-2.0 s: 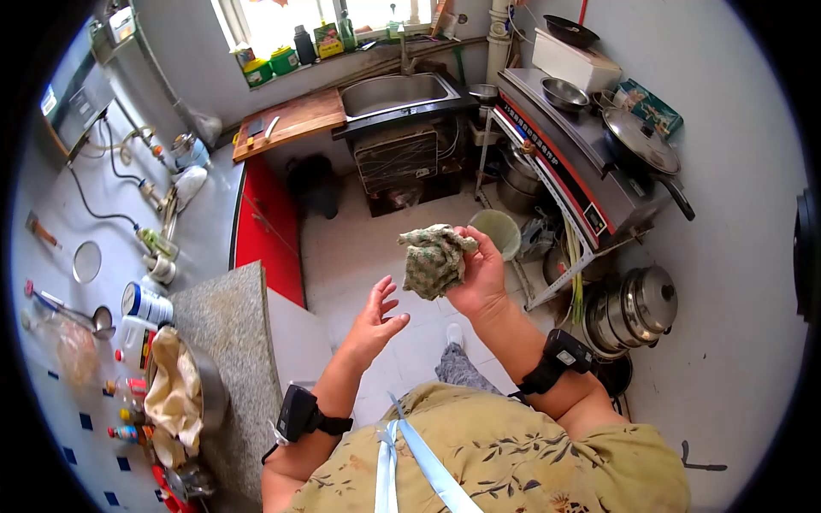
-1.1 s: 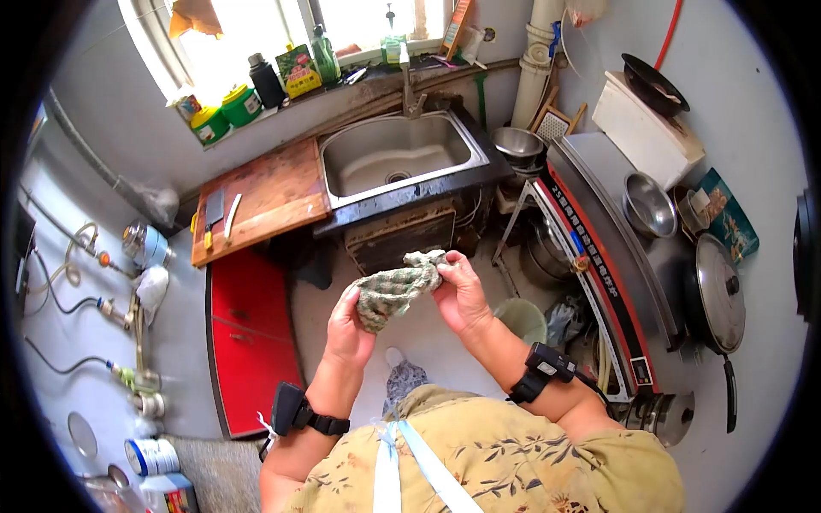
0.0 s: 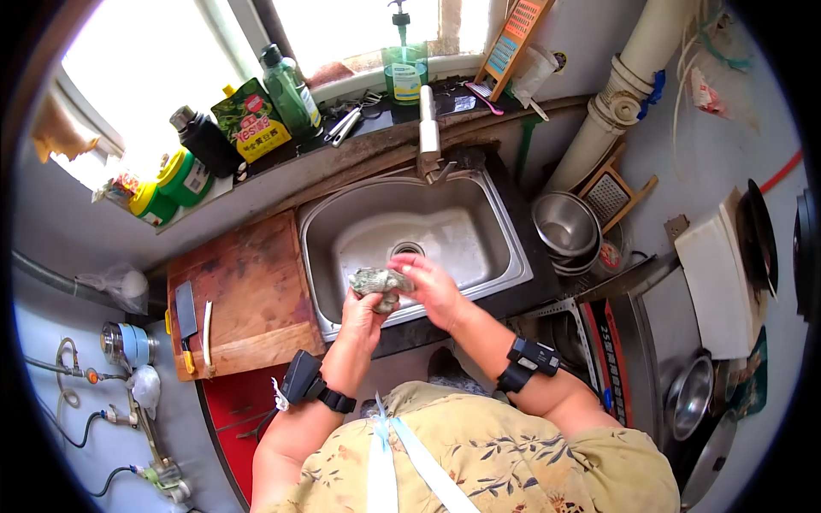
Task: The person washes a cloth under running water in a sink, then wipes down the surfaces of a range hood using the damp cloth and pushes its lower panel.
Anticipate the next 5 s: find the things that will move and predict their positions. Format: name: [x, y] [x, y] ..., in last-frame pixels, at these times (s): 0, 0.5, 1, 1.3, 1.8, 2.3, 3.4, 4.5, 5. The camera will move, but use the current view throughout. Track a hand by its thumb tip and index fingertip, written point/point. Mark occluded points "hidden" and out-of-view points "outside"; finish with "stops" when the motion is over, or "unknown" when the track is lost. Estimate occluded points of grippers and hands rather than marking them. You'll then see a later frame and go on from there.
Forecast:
green knitted cloth: [380, 286] [407, 224] [434, 204] [433, 211] [432, 211] hidden hidden [424, 217] [428, 214]
left hand: [382, 292]/[373, 272] [408, 236]/[405, 215] [436, 210]/[434, 195] [432, 207]/[432, 199] [435, 220]/[432, 207] [428, 209]/[437, 210] [415, 196]/[420, 194] [418, 190]/[425, 189] [426, 202]/[431, 195]
right hand: [405, 270]/[395, 260] [452, 185]/[451, 162] [459, 197]/[456, 179] [445, 200]/[440, 196] [446, 199]/[441, 202] [427, 200]/[424, 189] [420, 208]/[426, 195] [431, 217]/[428, 198] [434, 217]/[430, 199]

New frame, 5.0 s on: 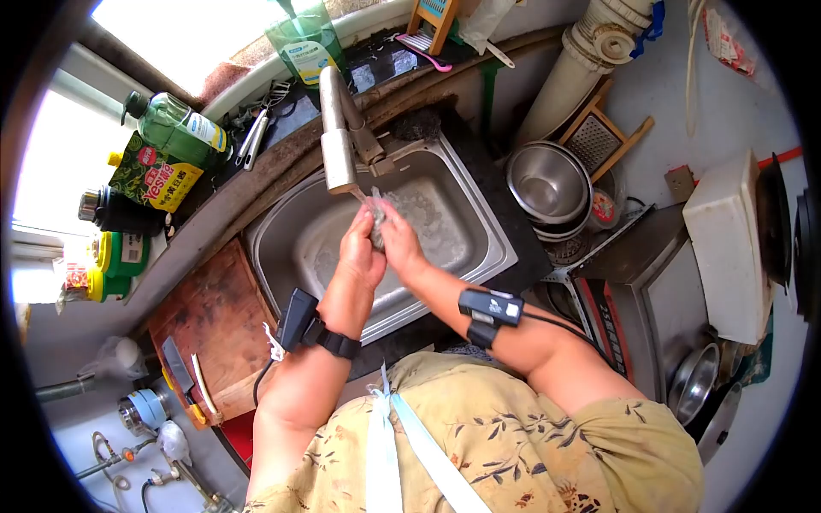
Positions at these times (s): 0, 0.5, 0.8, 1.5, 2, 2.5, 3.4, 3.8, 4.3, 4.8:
green knitted cloth: [376, 223] [377, 228] [374, 217] [370, 225] [357, 219] [376, 222] [359, 233] [352, 241] [386, 243] [386, 240]
left hand: [368, 212]/[375, 197] [374, 211]/[376, 199] [368, 194]/[372, 192] [360, 196]/[377, 208] [317, 200]/[370, 198] [321, 208]/[376, 213] [306, 226]/[316, 221] [327, 221]/[331, 210] [403, 298]/[410, 264] [358, 240]/[377, 240]
right hand: [383, 226]/[375, 201] [374, 197]/[369, 186] [374, 224]/[377, 192] [374, 204]/[375, 203] [347, 217]/[353, 187] [374, 186]/[381, 197] [409, 218]/[403, 209] [414, 239]/[406, 228] [411, 207]/[377, 223] [399, 244]/[378, 220]

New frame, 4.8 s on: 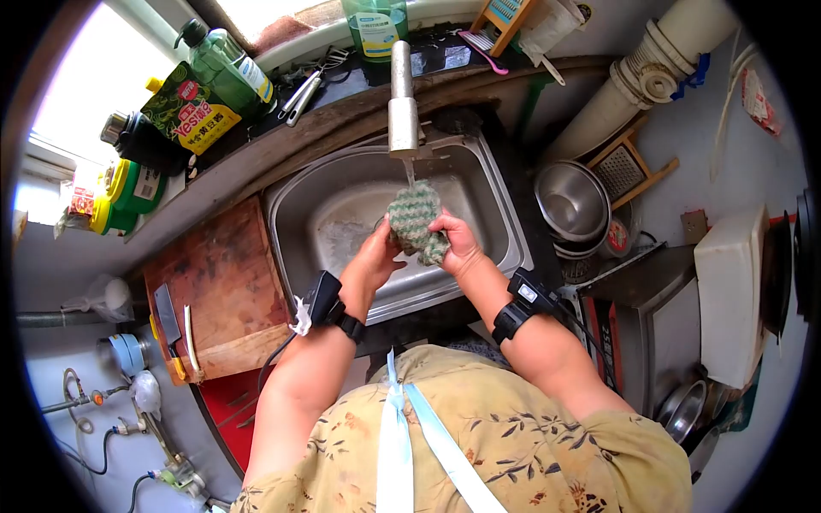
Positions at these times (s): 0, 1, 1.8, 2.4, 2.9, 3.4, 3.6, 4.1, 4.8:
green knitted cloth: [417, 222] [423, 200] [424, 207] [399, 207] [385, 216] [382, 234] [382, 236] [380, 242] [378, 251]
left hand: [388, 217]/[405, 221] [397, 221]/[395, 208] [409, 207]/[420, 203] [396, 207]/[406, 202] [377, 209]/[380, 198] [373, 209]/[387, 205] [376, 212]/[396, 209] [351, 194]/[387, 200] [354, 205]/[377, 217]
right hand: [433, 226]/[415, 199] [470, 174]/[443, 176] [450, 178]/[433, 180] [400, 214]/[405, 209] [385, 229]/[390, 205] [388, 227]/[383, 210] [373, 202]/[374, 189] [372, 224]/[367, 215] [374, 218]/[370, 216]

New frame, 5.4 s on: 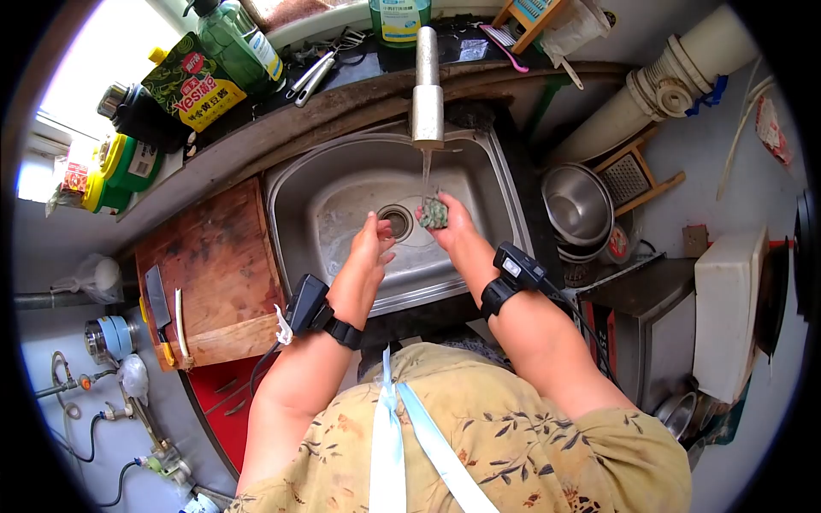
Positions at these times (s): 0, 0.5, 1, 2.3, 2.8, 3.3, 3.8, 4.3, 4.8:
green knitted cloth: [432, 214] [417, 199] [413, 213] [400, 198] [373, 213] [334, 254] [339, 232] [345, 207] [342, 218]
metal faucet lever: [459, 135] [459, 135] [459, 135] [459, 135] [459, 135] [448, 135] [442, 137] [436, 140] [436, 140]
left hand: [370, 210]/[388, 221] [346, 213]/[367, 220] [340, 218]/[356, 221] [412, 181]/[411, 183] [382, 198]/[382, 200] [331, 227]/[336, 246] [339, 234]/[372, 235] [273, 222]/[345, 206] [237, 203]/[312, 190]
right hand: [439, 193]/[432, 194] [425, 173]/[416, 177] [427, 182]/[410, 192] [415, 206]/[414, 198] [449, 166]/[443, 158] [446, 143]/[442, 139] [360, 233]/[357, 233] [326, 201]/[331, 203] [301, 162]/[307, 185]

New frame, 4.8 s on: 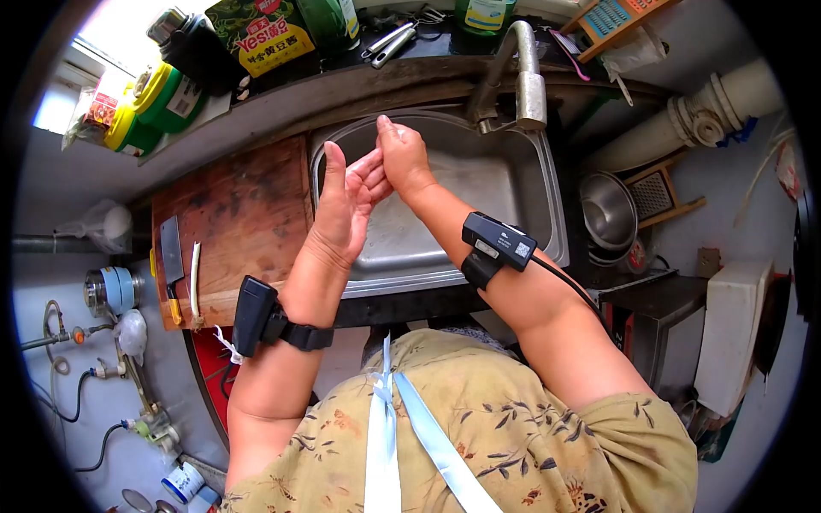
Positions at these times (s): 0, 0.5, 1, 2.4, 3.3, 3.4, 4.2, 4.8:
green knitted cloth: [404, 185] [398, 195] [401, 183] [472, 128] [470, 218] [459, 218] [246, 340] [292, 511]
left hand: [323, 142]/[394, 148] [364, 180]/[393, 191] [355, 144]/[424, 158] [430, 108]/[481, 131] [332, 242]/[347, 239] [315, 265]/[328, 258] [248, 434]/[254, 417] [303, 504]/[295, 499]
right hand: [380, 119]/[379, 145] [399, 165]/[391, 184] [404, 162]/[399, 162] [451, 110]/[455, 126] [469, 190]/[465, 207] [458, 190]/[453, 203] [228, 307]/[213, 325] outside/[287, 508]

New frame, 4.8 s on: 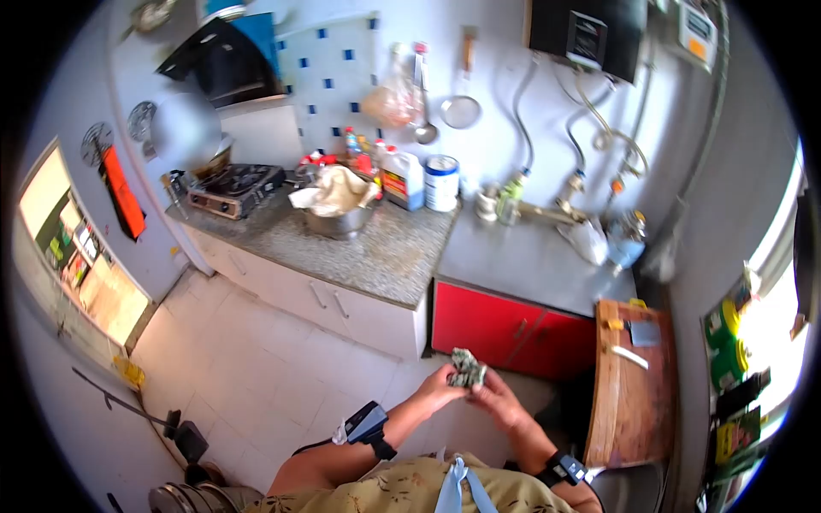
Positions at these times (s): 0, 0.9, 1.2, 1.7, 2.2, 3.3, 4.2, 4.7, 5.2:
green knitted cloth: [466, 369] [249, 329] [228, 285] [212, 247] [196, 233] [215, 67] [187, 45] hidden hidden
left hand: [470, 389]/[463, 372] [243, 330]/[247, 331] [220, 288]/[224, 287] [202, 246]/[200, 245] [188, 231]/[188, 232] [200, 157]/[203, 157] [178, 159]/[182, 160] unknown
right hand: [477, 387]/[473, 367] [254, 323]/[252, 324] [227, 276]/[225, 275] [218, 238]/[217, 241] [199, 228]/[199, 230] [218, 70]/[212, 62] [188, 57]/[187, 49] unknown

